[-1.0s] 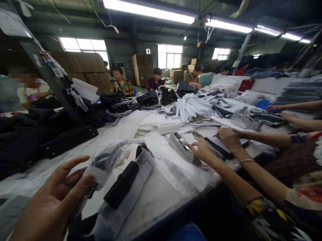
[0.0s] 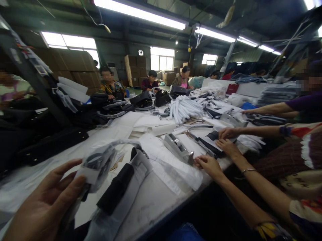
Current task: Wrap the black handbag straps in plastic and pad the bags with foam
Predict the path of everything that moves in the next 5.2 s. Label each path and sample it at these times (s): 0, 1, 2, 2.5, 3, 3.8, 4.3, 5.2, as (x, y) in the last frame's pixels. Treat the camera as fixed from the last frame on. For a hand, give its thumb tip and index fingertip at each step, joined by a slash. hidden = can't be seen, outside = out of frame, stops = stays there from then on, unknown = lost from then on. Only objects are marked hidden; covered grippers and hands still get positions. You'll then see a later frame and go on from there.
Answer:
black handbag with coiled plastic-wrapped strap: hidden (82, 214) (92, 195) (51, 208) (71, 214) (85, 211) stops
paper hang tag on string: hidden hidden hidden hidden hidden (54, 205) (6, 215) (146, 204)
right hand: (192, 157)/(194, 161) (97, 181)/(116, 186) (102, 191)/(120, 149) (98, 181)/(109, 156) (98, 177)/(115, 147) (116, 208)/(111, 208) (55, 185)/(50, 159) (129, 162)/(132, 172)

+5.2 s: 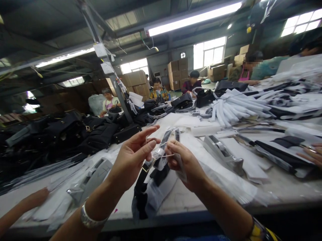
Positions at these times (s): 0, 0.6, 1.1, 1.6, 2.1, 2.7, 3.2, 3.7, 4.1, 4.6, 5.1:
black handbag with coiled plastic-wrapped strap: (156, 177) (156, 177) (149, 163) (147, 163) (147, 163) (147, 163) (150, 160) (154, 168) (159, 164) (164, 158) (163, 158)
paper hang tag on string: (180, 169) hidden hidden (155, 199) (142, 186) (130, 186) (114, 222) (129, 210) hidden hidden hidden
left hand: (156, 143)/(155, 128) (144, 173)/(147, 172) (143, 173)/(144, 178) (124, 176)/(129, 175) (128, 185)/(137, 173) (131, 188)/(131, 178) (118, 228)/(106, 222) unknown
right hand: (170, 143)/(171, 151) (159, 177)/(159, 181) (154, 177)/(153, 176) (156, 193)/(154, 182) (144, 184)/(139, 183) (137, 182)/(125, 182) (143, 182)/(131, 181) (166, 165)/(162, 163) (156, 166)/(163, 143) (159, 159)/(164, 141) (163, 150)/(168, 132)

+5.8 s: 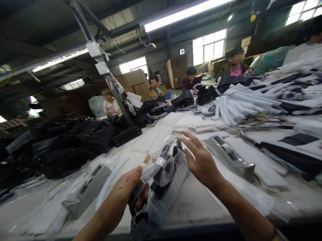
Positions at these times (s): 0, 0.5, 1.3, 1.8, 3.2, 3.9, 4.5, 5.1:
black handbag with coiled plastic-wrapped strap: (162, 177) (162, 183) (156, 187) (159, 184) (163, 184) (158, 185) (158, 188) (145, 206)
left hand: (144, 168)/(149, 184) (144, 168)/(143, 185) (121, 193)/(128, 214) (123, 173)/(140, 190) (162, 164)/(154, 170) (146, 178)/(140, 179) (128, 206)/(132, 206) (123, 192)/(128, 204)
right hand: (187, 151)/(176, 140) (172, 147)/(168, 128) (177, 144)/(172, 139) (179, 144)/(171, 141) (166, 146)/(157, 135) (179, 147)/(173, 135) (181, 145)/(173, 142) (152, 202)/(133, 178)

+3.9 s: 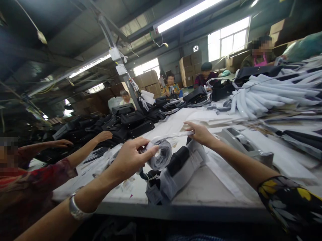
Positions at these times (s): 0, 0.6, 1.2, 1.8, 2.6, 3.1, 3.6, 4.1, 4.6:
black handbag with coiled plastic-wrapped strap: (169, 162) (169, 164) (158, 169) (159, 168) (168, 164) (170, 161) (166, 165) (166, 166) (161, 169)
left hand: (159, 147)/(154, 151) (145, 165)/(148, 169) (141, 157)/(144, 168) (130, 163)/(141, 165) (134, 160)/(142, 169) (166, 145)/(161, 145) (150, 153)/(148, 146) (145, 156)/(142, 151) (138, 162)/(132, 146)
right hand: (189, 134)/(183, 124) (191, 133)/(183, 130) (163, 167)/(148, 146) (156, 154)/(152, 147) (175, 134)/(169, 135) (177, 129)/(170, 127) (188, 137)/(180, 127) (192, 139)/(185, 127) (150, 151)/(143, 144)

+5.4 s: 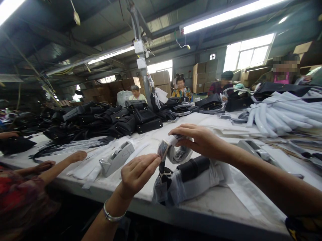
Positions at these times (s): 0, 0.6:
left hand: (154, 166)/(164, 161) (153, 153)/(158, 149)

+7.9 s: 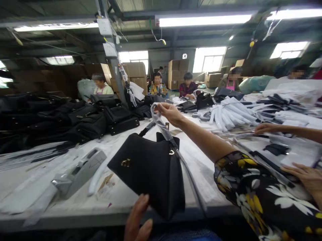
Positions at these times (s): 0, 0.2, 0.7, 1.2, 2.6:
black handbag with gold clasp: (150, 171) (159, 168) (164, 164) (165, 174) (159, 172)
left hand: (160, 228)/(157, 202) (156, 214)/(166, 203) (147, 174)/(143, 160) (155, 186)/(165, 173) (164, 192)/(173, 184)
right hand: (155, 103)/(151, 109) (165, 132)/(163, 127) (183, 172)/(182, 156) (176, 184)/(167, 167) (173, 159)/(168, 158)

